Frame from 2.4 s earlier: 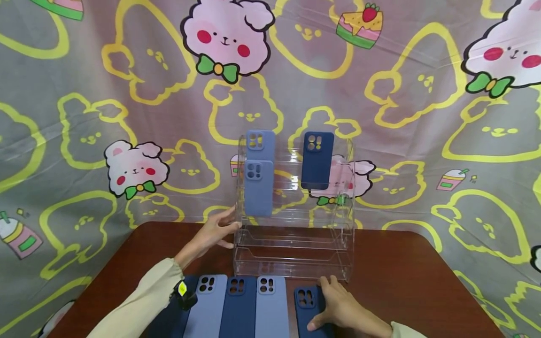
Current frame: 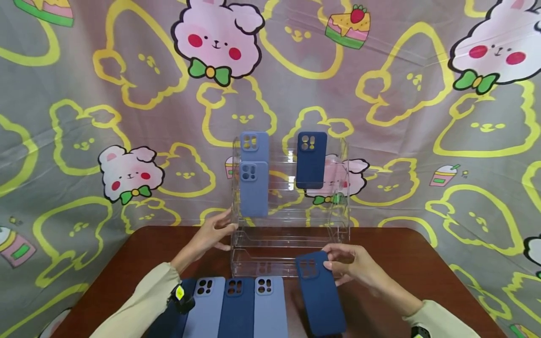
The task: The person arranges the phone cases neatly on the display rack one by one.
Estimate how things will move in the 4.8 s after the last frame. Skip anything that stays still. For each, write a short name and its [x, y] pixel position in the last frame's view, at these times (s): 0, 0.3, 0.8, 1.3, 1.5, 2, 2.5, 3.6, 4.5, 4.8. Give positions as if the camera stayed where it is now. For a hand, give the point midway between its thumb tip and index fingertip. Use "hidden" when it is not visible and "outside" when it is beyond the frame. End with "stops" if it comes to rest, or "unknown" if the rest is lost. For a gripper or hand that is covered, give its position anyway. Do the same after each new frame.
dark blue phone case: [320, 293] [323, 267] [325, 218] [321, 182] [319, 182] [312, 188] stops
right hand: [323, 258] [331, 236] [339, 191] [338, 162] [333, 161] [325, 167] [324, 166] [304, 218] [267, 303] [268, 300]

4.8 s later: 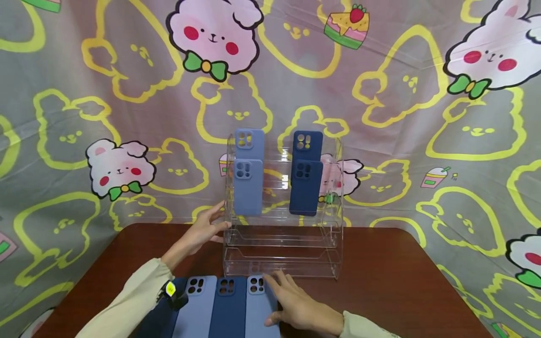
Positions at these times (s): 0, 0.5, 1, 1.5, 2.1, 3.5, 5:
light blue phone case: [262, 308] [268, 314] [274, 316] [282, 320] [281, 313] [279, 215] [245, 218]
right hand: [261, 299] [271, 306] [277, 308] [288, 309] [287, 290] [289, 193] [255, 197]

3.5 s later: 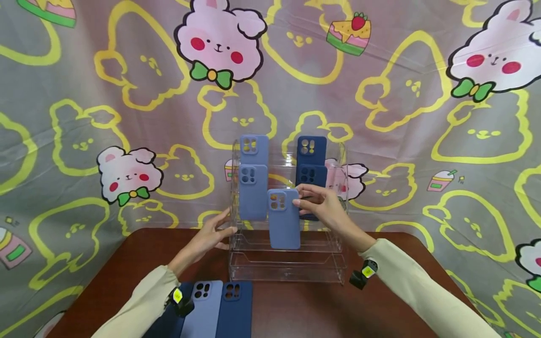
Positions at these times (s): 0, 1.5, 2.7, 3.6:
light blue phone case: [284, 219] [250, 222] stops
right hand: [294, 197] [260, 201] [325, 213] [343, 219]

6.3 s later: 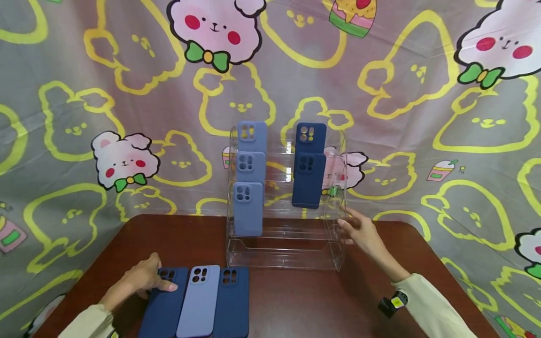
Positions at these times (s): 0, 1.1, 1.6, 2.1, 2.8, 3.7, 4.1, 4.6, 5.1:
dark blue phone case: hidden [168, 262] [222, 216] [284, 210] [301, 204] [310, 211] stops

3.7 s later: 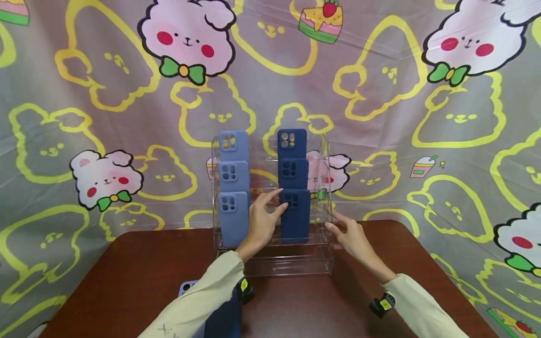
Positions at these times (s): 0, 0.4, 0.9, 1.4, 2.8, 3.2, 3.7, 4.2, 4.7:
light blue phone case: [188, 288] [188, 288] [188, 288] [188, 288] [186, 313] [183, 315] [176, 313] [176, 281] [180, 273]
left hand: [285, 196] [281, 199] [275, 208] [242, 227] [189, 297] [188, 293] [178, 292] [177, 257] [193, 278]

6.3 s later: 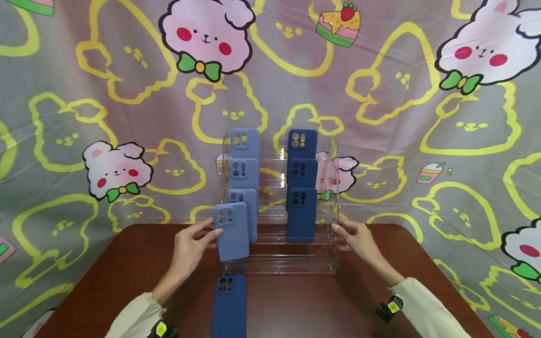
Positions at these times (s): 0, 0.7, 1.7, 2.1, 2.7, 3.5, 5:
light blue phone case: [232, 231] [244, 245] [283, 254] [282, 254] [246, 234] [239, 244] [238, 244]
left hand: [216, 225] [235, 236] [303, 253] [307, 250] [238, 217] [231, 226] [212, 260]

